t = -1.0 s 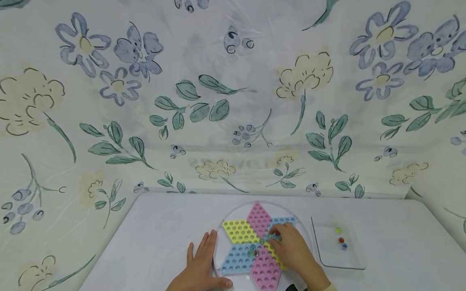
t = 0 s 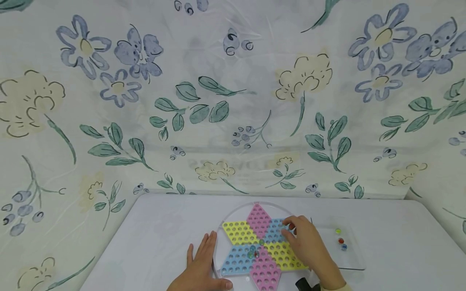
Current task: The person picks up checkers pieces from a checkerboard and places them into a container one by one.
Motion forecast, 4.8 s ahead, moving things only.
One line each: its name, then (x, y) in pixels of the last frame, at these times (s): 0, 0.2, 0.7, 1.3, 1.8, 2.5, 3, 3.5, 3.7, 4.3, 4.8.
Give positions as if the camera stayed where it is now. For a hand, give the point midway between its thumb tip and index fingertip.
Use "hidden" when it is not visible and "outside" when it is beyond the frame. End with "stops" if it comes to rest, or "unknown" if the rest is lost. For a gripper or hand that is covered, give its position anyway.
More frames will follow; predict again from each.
pale blue glass marble: (284, 227) (286, 226) (293, 224) (300, 223) (307, 222) (314, 222) (316, 223) (316, 222) hidden hidden hidden
right hand: (270, 226) (273, 225) (279, 223) (286, 222) (294, 222) (301, 221) (302, 221) (302, 221) (302, 221) (295, 220) (288, 220)

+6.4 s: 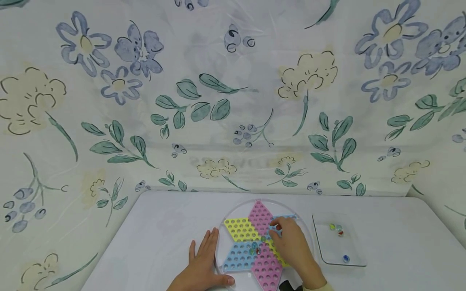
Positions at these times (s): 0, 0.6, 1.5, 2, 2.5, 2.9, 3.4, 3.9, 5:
green glass marble: (263, 238) (263, 239) (263, 239) (263, 238) (264, 236) (270, 232) (277, 228) (285, 224) (303, 218)
right hand: (257, 227) (249, 233) (249, 237) (249, 236) (251, 235) (257, 232) (263, 228) (271, 223) (290, 216)

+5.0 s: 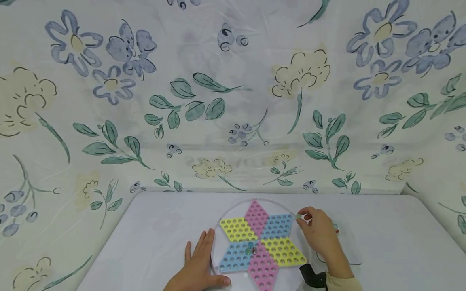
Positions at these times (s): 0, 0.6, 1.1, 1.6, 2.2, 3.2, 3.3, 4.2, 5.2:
green glass marble: (299, 217) (305, 216) (309, 215) (311, 216) hidden (335, 243) stops
right hand: (286, 215) (292, 215) (297, 215) (299, 216) (296, 215) (273, 218) (270, 219) (249, 233) (241, 248)

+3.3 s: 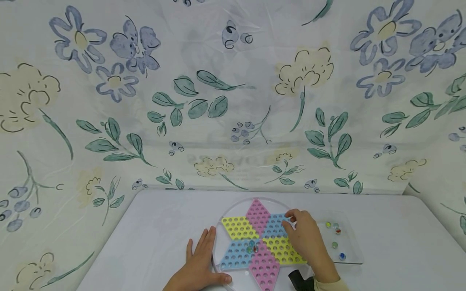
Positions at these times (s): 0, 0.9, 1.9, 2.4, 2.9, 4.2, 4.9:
red swirl glass marble: (256, 249) (256, 249) (256, 248) (255, 248) (255, 248) (263, 238) (273, 229)
right hand: (271, 218) (251, 231) (243, 246) (243, 249) (243, 249) (251, 238) (260, 229)

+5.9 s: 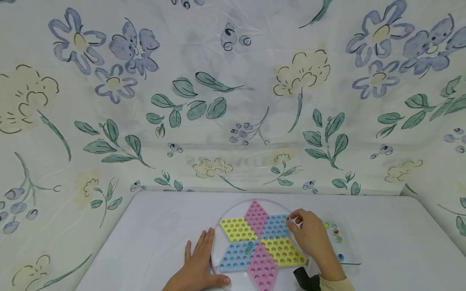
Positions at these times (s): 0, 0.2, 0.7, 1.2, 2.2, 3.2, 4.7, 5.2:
red swirl glass marble: (288, 219) (294, 217) (303, 215) (310, 214) hidden (339, 246) stops
right hand: (276, 218) (281, 217) (291, 215) (297, 215) (296, 216) (273, 219) (242, 233) (238, 240)

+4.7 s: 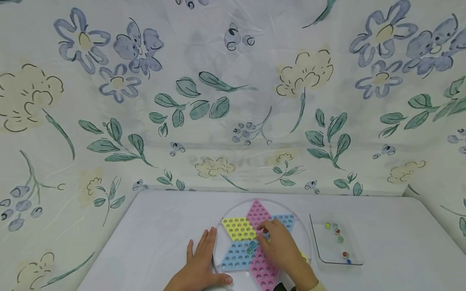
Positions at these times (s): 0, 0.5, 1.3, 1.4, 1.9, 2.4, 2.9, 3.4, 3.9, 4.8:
teal glass marble: (253, 244) (253, 244) (253, 244) (253, 243) (254, 244) (259, 239) (265, 233) (271, 229) (286, 228) (308, 229)
right hand: (244, 233) (240, 240) (240, 243) (240, 243) (241, 244) (246, 239) (251, 233) (257, 229) (271, 227) (294, 228)

